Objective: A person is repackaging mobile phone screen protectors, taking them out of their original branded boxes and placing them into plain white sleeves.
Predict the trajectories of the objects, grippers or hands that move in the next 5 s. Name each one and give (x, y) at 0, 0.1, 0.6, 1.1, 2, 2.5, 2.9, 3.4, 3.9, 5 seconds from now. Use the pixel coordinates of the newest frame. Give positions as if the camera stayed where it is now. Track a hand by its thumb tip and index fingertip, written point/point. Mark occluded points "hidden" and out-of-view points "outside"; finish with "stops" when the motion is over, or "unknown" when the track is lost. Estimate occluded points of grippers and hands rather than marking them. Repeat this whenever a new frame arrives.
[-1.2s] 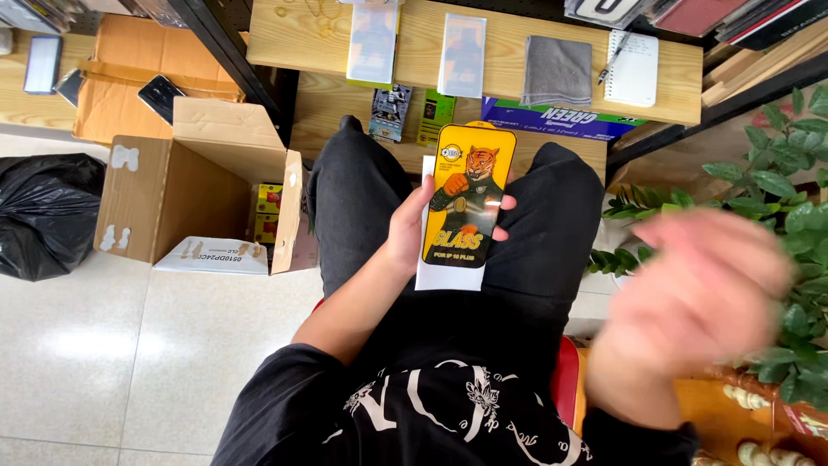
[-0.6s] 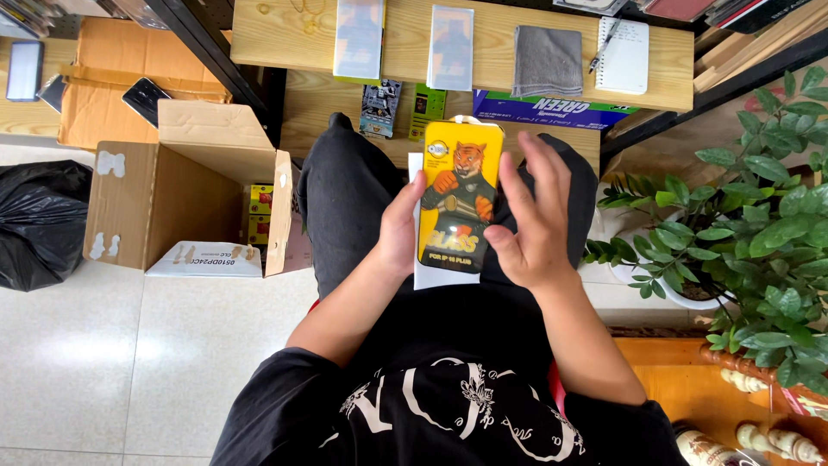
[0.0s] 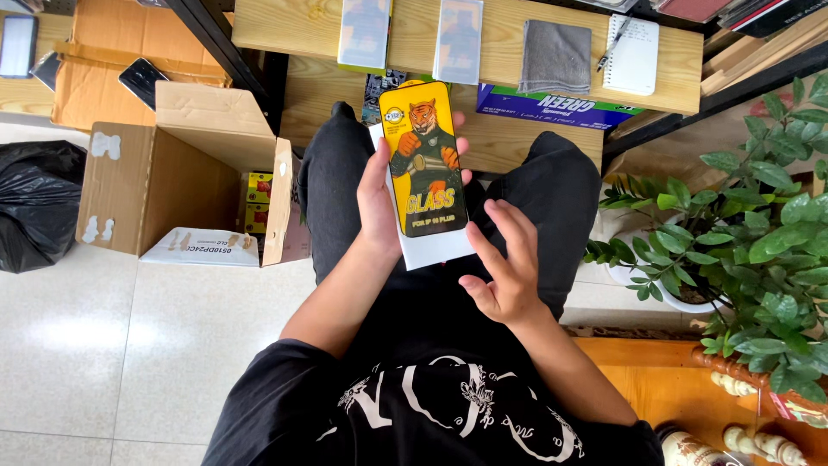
tiger-print glass screen protector: (423, 159) (425, 162) (439, 168) (433, 169) (494, 202) (518, 207) (560, 211) (555, 233) (552, 215) (646, 203)
plain white sleeve: (427, 243) (430, 244) (433, 251) (435, 253) (472, 228) (489, 227) (441, 205) (432, 209) (443, 210) (479, 192)
left hand: (387, 134)/(441, 119) (386, 138)/(436, 112) (405, 148)/(452, 125) (399, 149)/(447, 123) (468, 216)/(494, 156) (511, 257)/(525, 182) (460, 194)/(452, 129) (419, 174)/(448, 129) (435, 171)/(465, 134) (482, 195)/(475, 191)
right hand: (463, 283)/(468, 224) (462, 280)/(465, 227) (439, 289)/(433, 246) (473, 281)/(471, 233) (505, 275)/(484, 207) (508, 241)/(534, 148) (638, 208)/(581, 128) (633, 194)/(570, 155) (639, 180)/(561, 137) (754, 225)/(748, 132)

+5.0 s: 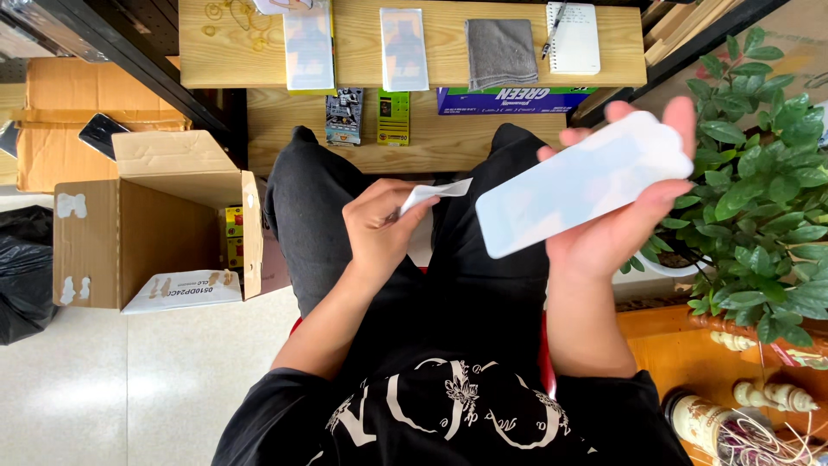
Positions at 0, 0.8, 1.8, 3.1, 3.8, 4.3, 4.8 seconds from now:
tiger-print glass screen protector: (582, 184) (487, 167) hidden hidden hidden hidden hidden
plain white sleeve: (431, 197) (429, 207) (402, 167) (441, 205) (443, 215) (421, 185) (376, 88)
left hand: (435, 199)/(427, 197) (440, 202)/(441, 193) (389, 160)/(379, 149) (423, 204)/(389, 223) (410, 218)/(400, 195) (399, 187)/(396, 173) (361, 104)/(368, 106)
right hand: (675, 191)/(663, 102) (520, 174)/(555, 111) (417, 217)/(420, 233) (461, 195)/(492, 203) (478, 222)/(473, 202) (448, 192)/(445, 182) (417, 119)/(413, 121)

